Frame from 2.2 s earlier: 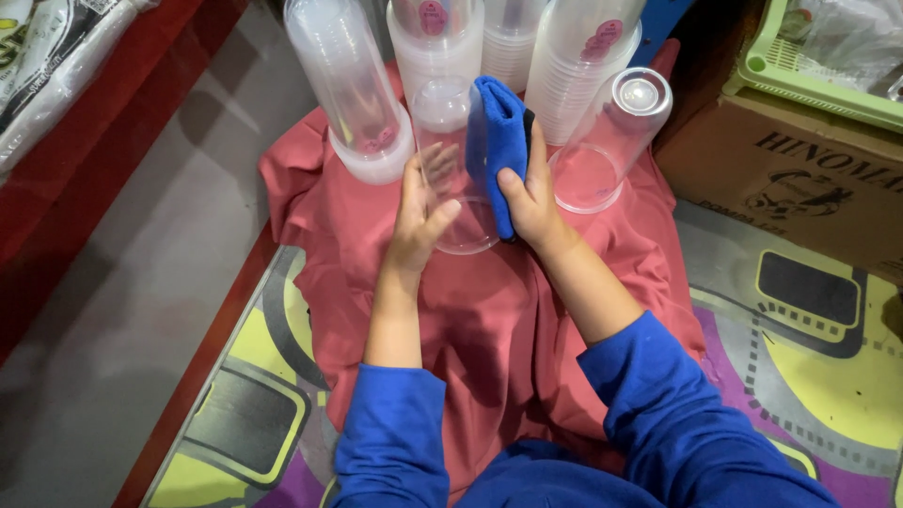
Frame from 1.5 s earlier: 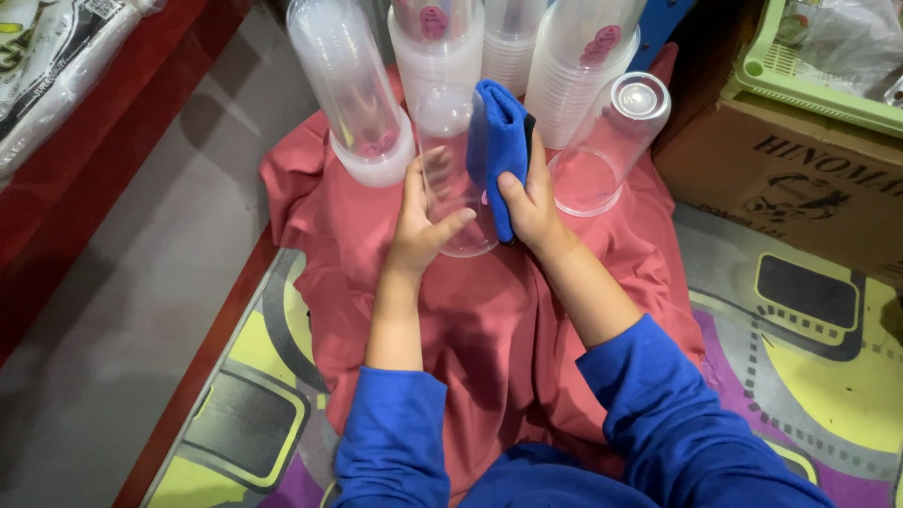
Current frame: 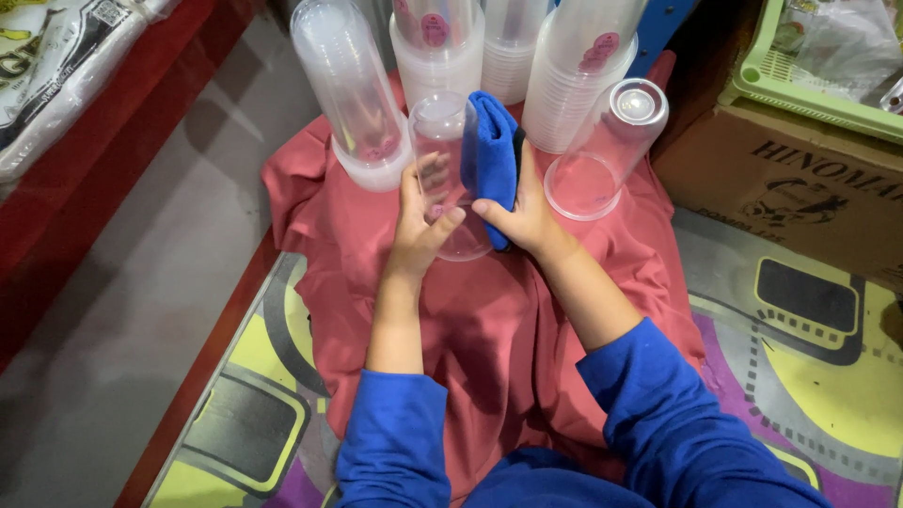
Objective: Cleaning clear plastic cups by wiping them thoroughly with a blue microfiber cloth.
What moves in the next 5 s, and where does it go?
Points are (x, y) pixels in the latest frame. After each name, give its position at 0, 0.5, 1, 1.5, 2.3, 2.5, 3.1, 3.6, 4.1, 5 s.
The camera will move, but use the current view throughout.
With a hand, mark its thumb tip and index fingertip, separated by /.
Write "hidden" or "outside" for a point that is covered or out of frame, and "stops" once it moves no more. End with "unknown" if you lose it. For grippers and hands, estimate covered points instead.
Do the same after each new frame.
left hand: (467, 209)/(434, 152) (447, 196)/(437, 155) (469, 212)/(423, 158) (442, 195)/(428, 158) (442, 196)/(433, 154) (470, 209)/(438, 154) (473, 217)/(437, 153) (463, 214)/(431, 143) (463, 211)/(443, 161) (450, 202)/(434, 157)
right hand: (468, 200)/(514, 113) (475, 192)/(518, 110) (479, 192)/(522, 110) (479, 186)/(527, 105) (478, 186)/(530, 107) (483, 185)/(530, 107) (482, 187)/(529, 106) (484, 182)/(533, 96) (482, 185)/(530, 94) (486, 186)/(517, 123)

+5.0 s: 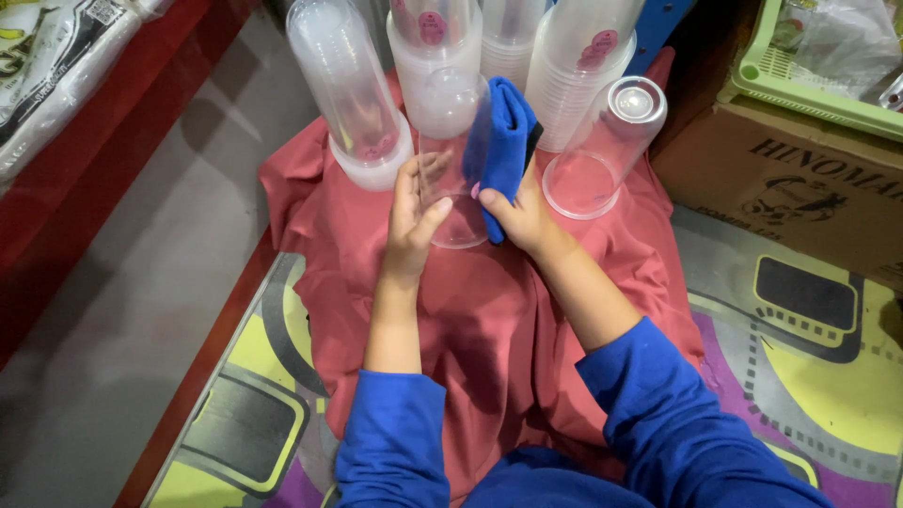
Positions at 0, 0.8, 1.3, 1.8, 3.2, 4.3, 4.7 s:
left hand: (448, 201)/(432, 156) (466, 201)/(410, 139) (453, 210)/(424, 141) (464, 210)/(428, 145) (467, 215)/(434, 158) (476, 224)/(439, 157) (468, 207)/(427, 155)
right hand: (484, 184)/(515, 121) (460, 203)/(512, 121) (493, 186)/(515, 92) (491, 189)/(523, 118) (493, 187)/(513, 88) (499, 184)/(511, 82) (489, 189)/(542, 114)

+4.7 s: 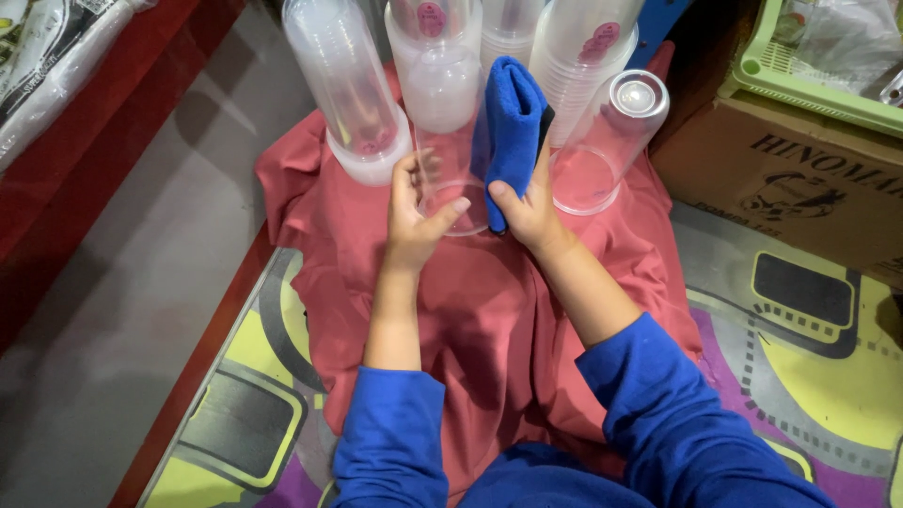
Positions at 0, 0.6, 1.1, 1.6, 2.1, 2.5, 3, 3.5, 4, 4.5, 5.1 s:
clear plastic cup: (453, 143) (453, 144) (460, 147) (461, 148) (449, 154) (448, 155) (449, 154) (451, 155) (453, 160) stops
blue microfiber cloth: (514, 134) (511, 136) (511, 138) (512, 137) (491, 142) (490, 142) (494, 145) stops
left hand: (466, 204)/(425, 151) (470, 204)/(412, 144) (464, 207)/(438, 148) (450, 204)/(435, 143) (442, 199)/(424, 140) (466, 208)/(421, 140) (469, 206)/(423, 142) (471, 207)/(426, 140) (466, 213)/(435, 141) (464, 209)/(422, 138) (477, 221)/(425, 153)
right hand: (488, 185)/(541, 109) (497, 181)/(513, 87) (497, 180)/(512, 80) (485, 173)/(533, 75) (509, 167)/(510, 111) (501, 159)/(505, 108) (505, 158)/(515, 105) (517, 158)/(506, 92) (519, 163)/(498, 90) (514, 146)/(515, 73) (516, 164)/(515, 107)

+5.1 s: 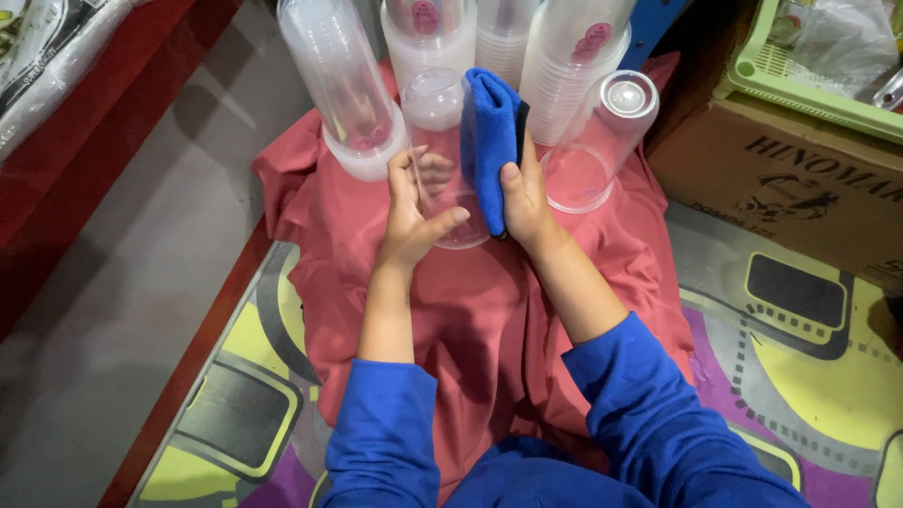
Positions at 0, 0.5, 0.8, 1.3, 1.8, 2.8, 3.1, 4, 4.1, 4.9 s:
clear plastic cup: (447, 158) (452, 156) (453, 154) (464, 166) (453, 167) (448, 164) (446, 164) (465, 167) (465, 170) (457, 173)
blue microfiber cloth: (492, 144) (497, 142) (496, 142) (510, 136) (499, 139) (493, 141) (491, 141) (513, 133) (511, 136) (498, 144)
left hand: (472, 216)/(422, 148) (467, 203)/(432, 142) (456, 200)/(424, 134) (482, 213)/(439, 139) (437, 194)/(425, 139) (425, 180)/(435, 143) (422, 177)/(434, 141) (454, 191)/(444, 143) (451, 193)/(442, 143) (471, 210)/(450, 160)
right hand: (510, 159)/(511, 103) (513, 165)/(517, 105) (511, 163)/(504, 84) (522, 160)/(514, 77) (484, 166)/(518, 80) (480, 175)/(527, 106) (462, 192)/(521, 105) (518, 158)/(535, 110) (522, 155)/(521, 112) (508, 171)/(491, 89)

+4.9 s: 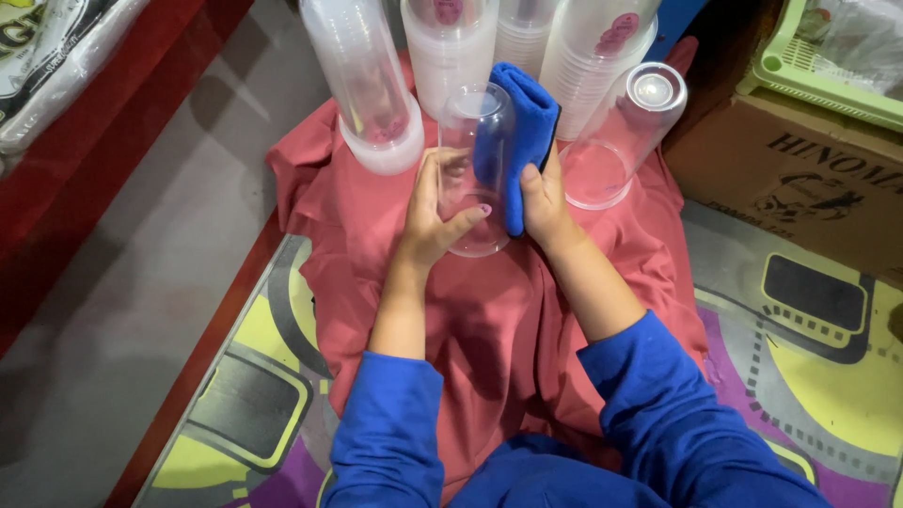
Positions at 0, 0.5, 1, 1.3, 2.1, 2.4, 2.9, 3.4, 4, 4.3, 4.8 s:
left hand: (488, 206)/(467, 155) (460, 188)/(465, 146) (439, 172)/(437, 134) (476, 210)/(450, 136) (469, 193)/(453, 135) (492, 210)/(456, 143) (474, 195)/(454, 143) (474, 194)/(447, 135) (488, 199)/(447, 137) (466, 187)/(453, 146) (453, 183)/(445, 132)
right hand: (530, 166)/(512, 82) (527, 169)/(526, 81) (530, 163)/(539, 97) (532, 166)/(532, 75) (547, 160)/(522, 71) (541, 160)/(523, 71) (533, 160)/(530, 74) (535, 160)/(529, 73) (534, 163)/(521, 74) (535, 161)/(533, 77) (533, 161)/(524, 76)

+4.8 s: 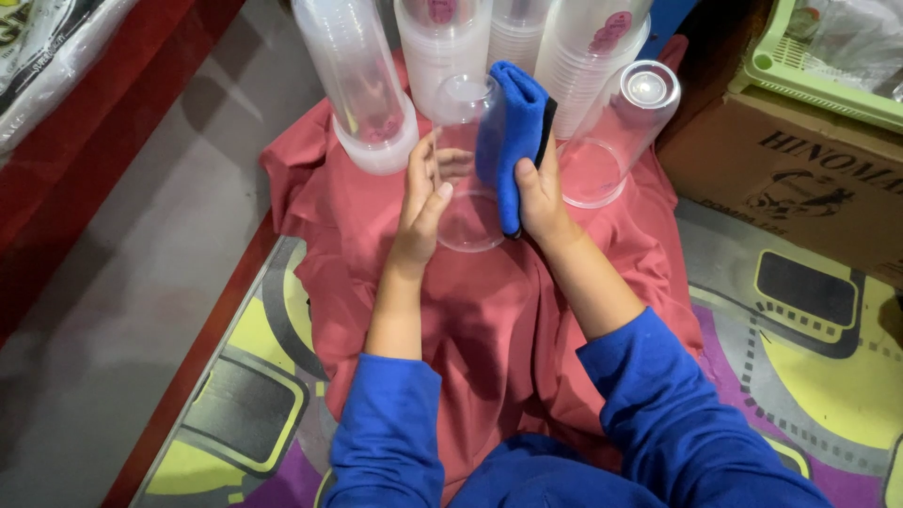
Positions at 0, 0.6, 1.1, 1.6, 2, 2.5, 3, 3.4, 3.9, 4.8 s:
clear plastic cup: (468, 161) (463, 153) (461, 152) (466, 168) (461, 166) (467, 170) (467, 182) (462, 186) (462, 189) (466, 177)
blue microfiber cloth: (515, 137) (520, 136) (521, 137) (516, 140) (517, 140) (534, 123) (429, 142) (417, 119) (409, 129) (451, 127)
left hand: (446, 184)/(438, 132) (453, 178)/(432, 139) (427, 166)/(430, 127) (489, 211)/(452, 135) (486, 206)/(430, 138) (488, 201)/(442, 133) (443, 157)/(477, 146) (490, 194)/(442, 128) (486, 195)/(441, 129) (479, 199)/(446, 151)
right hand: (525, 161)/(516, 76) (528, 162)/(522, 79) (526, 159)/(538, 92) (511, 155)/(528, 74) (519, 163)/(544, 99) (543, 152)/(567, 99) (445, 186)/(421, 113) (426, 141)/(423, 90) (425, 157)/(417, 103) (462, 151)/(447, 72)

